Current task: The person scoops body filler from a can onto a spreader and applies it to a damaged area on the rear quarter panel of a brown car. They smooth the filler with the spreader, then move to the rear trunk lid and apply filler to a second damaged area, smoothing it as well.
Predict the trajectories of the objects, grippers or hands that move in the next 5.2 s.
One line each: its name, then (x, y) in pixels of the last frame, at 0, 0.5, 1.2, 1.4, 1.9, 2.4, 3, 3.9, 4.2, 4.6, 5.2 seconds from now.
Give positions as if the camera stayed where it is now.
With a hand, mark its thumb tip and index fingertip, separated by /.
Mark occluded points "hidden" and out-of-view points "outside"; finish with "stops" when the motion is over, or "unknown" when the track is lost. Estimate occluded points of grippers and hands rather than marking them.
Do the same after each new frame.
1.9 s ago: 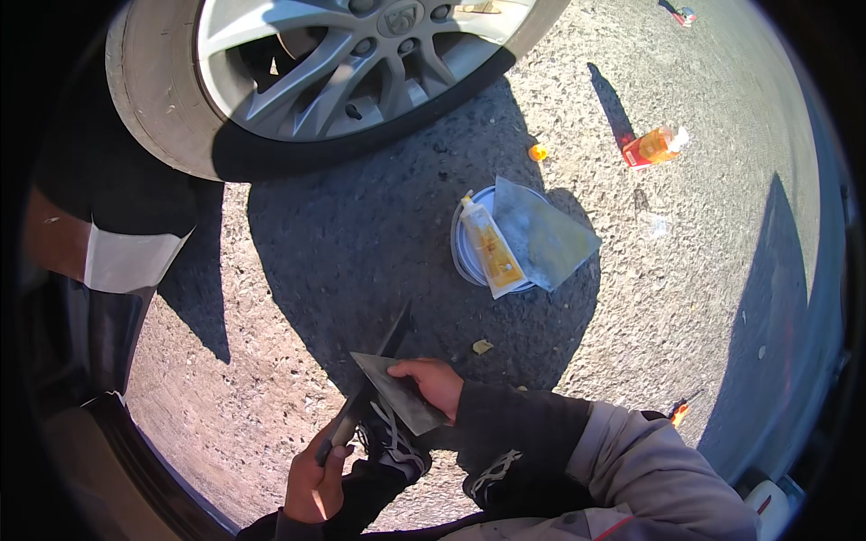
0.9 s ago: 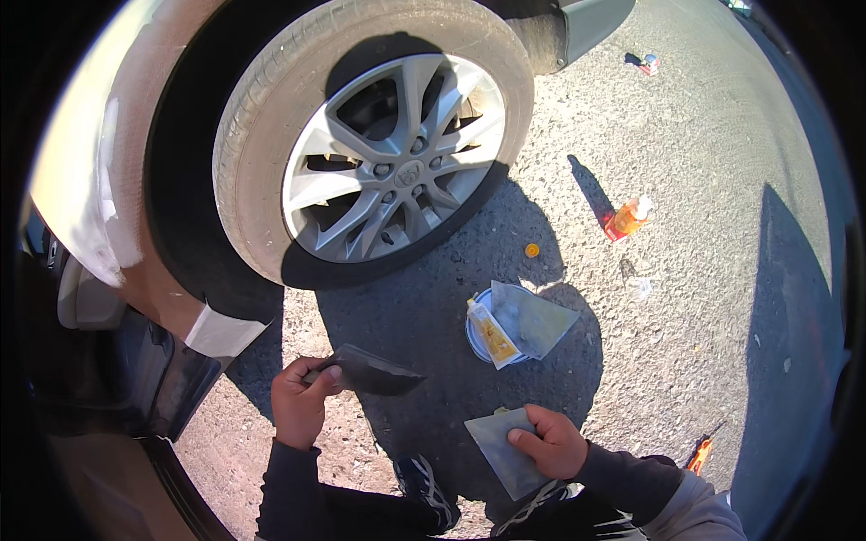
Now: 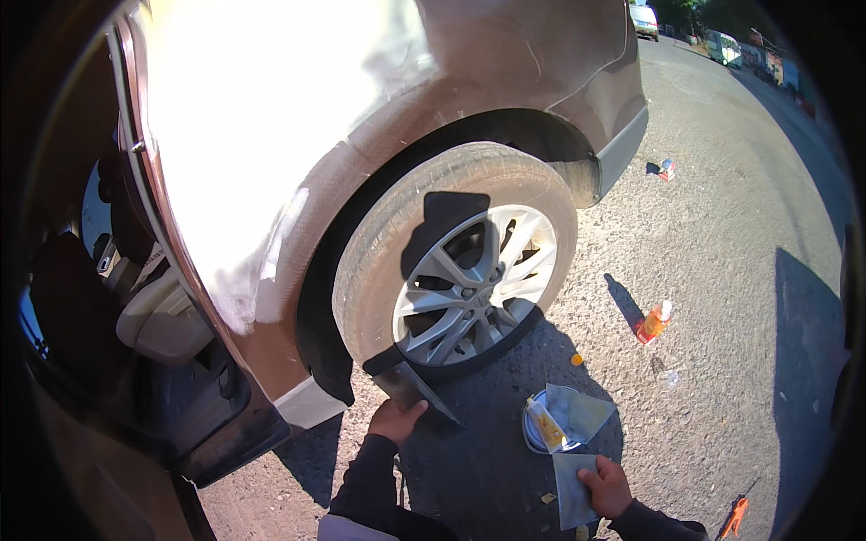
rectangular metal spreader: (576, 490) (561, 502) (567, 515) (566, 516) (554, 524) (606, 474) (609, 446) (592, 445) (607, 438) (630, 425) (625, 430)
wide stained trapezoid spreader: (579, 411) (579, 411) (579, 411) (579, 411) (579, 411) (579, 411) (579, 411) (542, 441) (543, 440) (543, 433) (557, 466)
left hand: (427, 402)/(411, 418) (547, 530)/(538, 526) (518, 509)/(504, 512) (517, 514)/(513, 504) (534, 519)/(535, 514) (527, 494)/(514, 499) (529, 475)/(515, 484) (539, 454)/(544, 442) (541, 453)/(546, 437) (529, 428)/(538, 421) (545, 450)/(553, 438)
right hand: (579, 471)/(573, 471) (563, 494)/(573, 494) (569, 510)/(586, 505) (567, 510)/(583, 504) (557, 526)/(567, 518) (616, 461)/(614, 463) (621, 427)/(613, 431) (609, 420)/(599, 421) (620, 422)/(609, 425) (649, 415)/(639, 414) (636, 427)/(627, 415)

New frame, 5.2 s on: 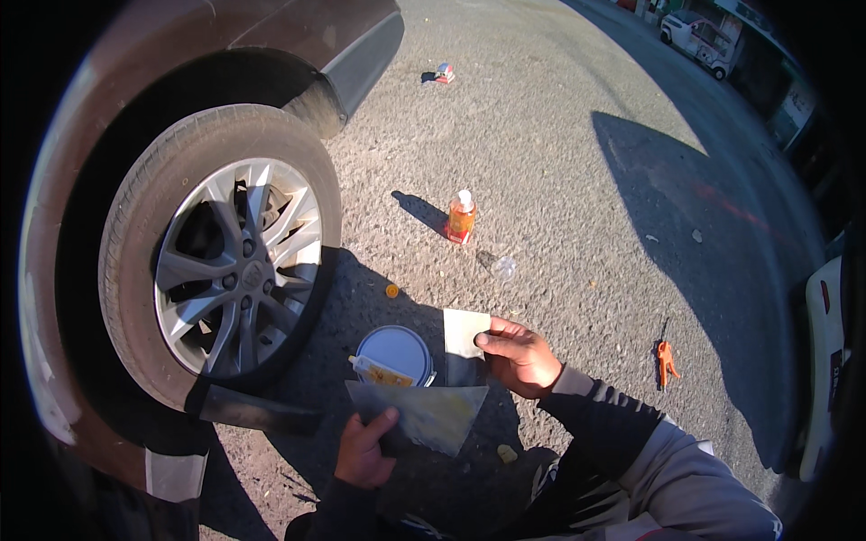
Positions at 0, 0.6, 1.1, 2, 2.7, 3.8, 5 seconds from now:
rectangular metal spreader: (467, 348) (404, 371) (436, 353) (449, 333) (421, 380) (454, 375) (442, 392)
wide stained trapezoid spreader: (422, 414) (402, 406) hidden hidden (374, 348) (396, 404) (432, 437)
left hand: (387, 410)/(392, 392) (413, 409)/(411, 392) (418, 415)/(410, 410) (437, 428)/(441, 404) (373, 399)/(367, 371) (376, 406)/(361, 368) (409, 402)/(429, 408)
right hand: (478, 340)/(461, 330) (433, 404)/(412, 376) (446, 335)/(442, 352) (465, 319)/(452, 333) (437, 399)/(432, 380) (457, 362)/(446, 360) (452, 376)/(437, 372)

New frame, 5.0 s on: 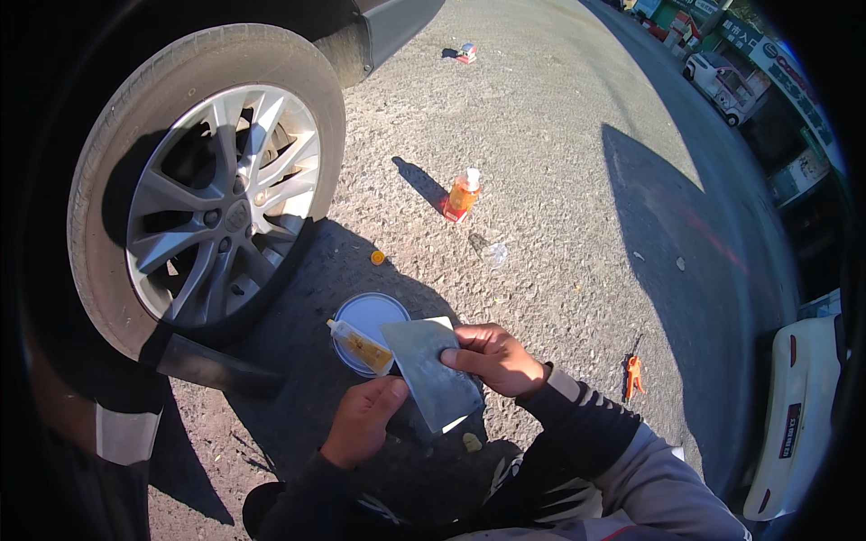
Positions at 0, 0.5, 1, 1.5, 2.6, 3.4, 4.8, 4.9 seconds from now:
rectangular metal spreader: (432, 372) (267, 322) (236, 317) (241, 297) (209, 374) (236, 374) (220, 396) (220, 396)
wide stained trapezoid spreader: (410, 418) (331, 340) (270, 329) (267, 289) (276, 378) (303, 382) (288, 399) (288, 399)
round white can lid: (371, 330) (371, 330) (361, 332) (357, 332) (396, 306) (448, 355) (460, 362) (460, 362)
yellow hardener tube: (361, 348) (361, 348) (344, 338) (339, 335) (393, 320) hidden (464, 362) (464, 362)
left hand: (395, 378)/(414, 387) (268, 338)/(287, 355) (243, 335)/(253, 347) (247, 319)/(251, 318) (217, 395)/(239, 396) (232, 395)/(254, 397) (217, 415)/(241, 418) (217, 415)/(241, 418)
right hand: (445, 356)/(427, 349) (401, 327)/(418, 303) (360, 361)/(381, 290) (358, 363)/(375, 289) (385, 331)/(413, 258) (442, 369)/(455, 335) (413, 427)/(413, 409) (411, 435)/(411, 418)

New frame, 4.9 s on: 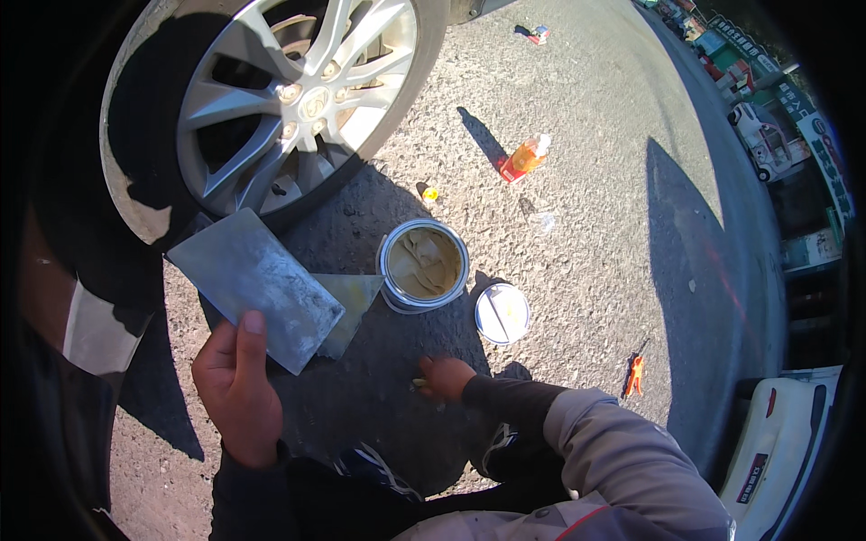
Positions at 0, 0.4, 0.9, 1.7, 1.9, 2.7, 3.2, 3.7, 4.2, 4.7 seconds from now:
rectangular metal spreader: (256, 289) (301, 296) (293, 296) (313, 304) (354, 235) (429, 230) (432, 243) (423, 262) (416, 277) (447, 223)
wide stained trapezoid spreader: (348, 306) (371, 313) (355, 312) (360, 364) (334, 337) (359, 369) (359, 380) (363, 371) (360, 364) (374, 319)
dried filler scrap: (418, 383) (411, 358) hidden hidden hidden hidden hidden hidden hidden hidden
left hand: (247, 312)/(274, 324) (301, 324)/(317, 332) (291, 323)/(309, 322) (303, 315)/(323, 322) (304, 324)/(318, 317) (336, 351)/(320, 284) (346, 373)/(350, 339) (351, 380)/(362, 367) (355, 374)/(361, 358) (346, 312)/(350, 299)
right hand: (422, 387)/(424, 369) (411, 353)/(421, 349) (333, 385)/(340, 381) (339, 307)/(339, 286) (388, 227)/(376, 230) (461, 230)/(450, 215) (459, 242)/(452, 230) (421, 259)/(422, 257) (422, 276)/(418, 272) (464, 220)/(448, 213)

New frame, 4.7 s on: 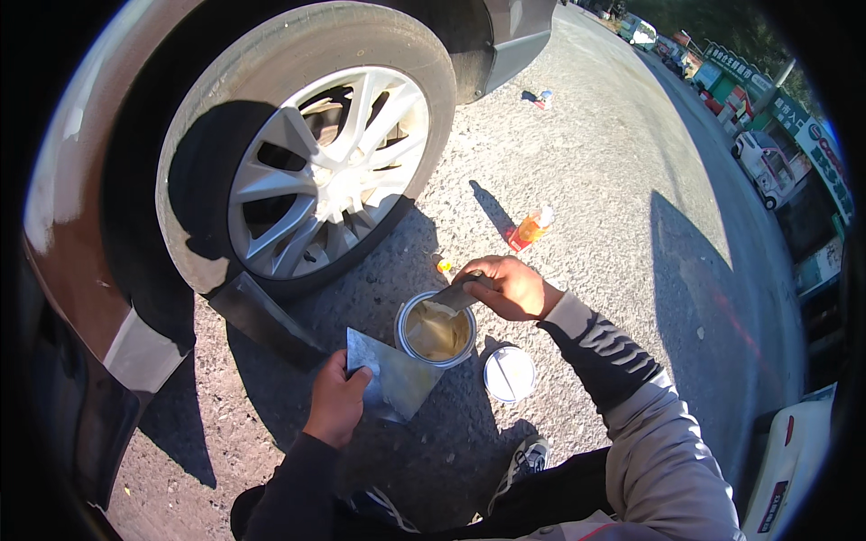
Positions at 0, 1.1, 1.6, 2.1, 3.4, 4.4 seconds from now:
rectangular metal spreader: (455, 295) (408, 340) (377, 320) (423, 254) (421, 353) (410, 306)
wide stained trapezoid spreader: (391, 375) (316, 346) (300, 346) (330, 339) (308, 357) (386, 394)
left hand: (367, 367)/(371, 356) (274, 347)/(282, 308) (259, 353)/(260, 315) (273, 349)/(275, 311) (260, 359)/(265, 320) (334, 378)/(344, 346)
right hand: (469, 292)/(456, 286) (499, 349)/(475, 337) (462, 341)/(419, 336) (465, 271)/(463, 254) (418, 336)/(416, 361) (429, 287)/(416, 283)

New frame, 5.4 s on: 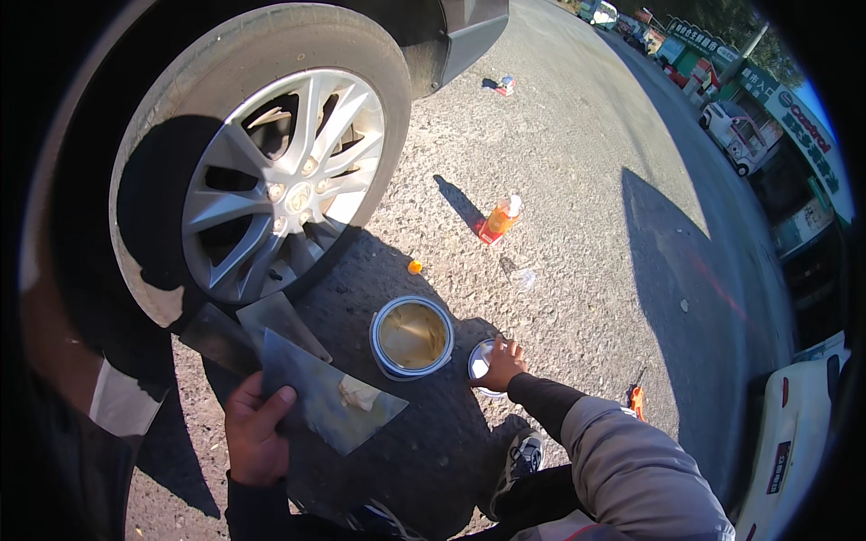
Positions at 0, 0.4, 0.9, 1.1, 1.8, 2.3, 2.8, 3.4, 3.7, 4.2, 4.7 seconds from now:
rectangular metal spreader: (280, 329) (263, 335) (244, 351) (244, 344) (276, 298) (295, 281) (296, 276) (298, 275) (298, 273) (302, 273) (250, 287)
wide stained trapezoid spreader: (326, 392) (313, 400) (301, 415) (297, 399) (336, 351) (349, 338) (347, 337) (347, 335) (346, 336) (347, 338) (316, 337)
round white can lid: (489, 367) (427, 318) (404, 335) stops
yellow hardener tube: (486, 362) (428, 313) (402, 328) (417, 321) (435, 335) (436, 328) (433, 329) (434, 329) (433, 331) (443, 358) (419, 338)
left hand: (286, 389)/(289, 367) (273, 399)/(276, 381) (262, 415)/(264, 396) (265, 402)/(265, 382) (309, 352)/(306, 330) (321, 342)/(317, 320) (323, 342)/(317, 315) (322, 343)/(317, 316) (321, 344)/(315, 315) (325, 346)/(319, 321) (287, 344)/(279, 320)
right hand: (470, 386)/(501, 336) (420, 351)/(442, 280) (400, 347)/(411, 300) (412, 327)/(420, 304) (419, 340)/(438, 337) (418, 341)/(441, 331) (416, 343)/(440, 335) (414, 344)/(440, 335) (414, 343)/(440, 336) (411, 339)/(421, 346) (422, 325)/(425, 329)

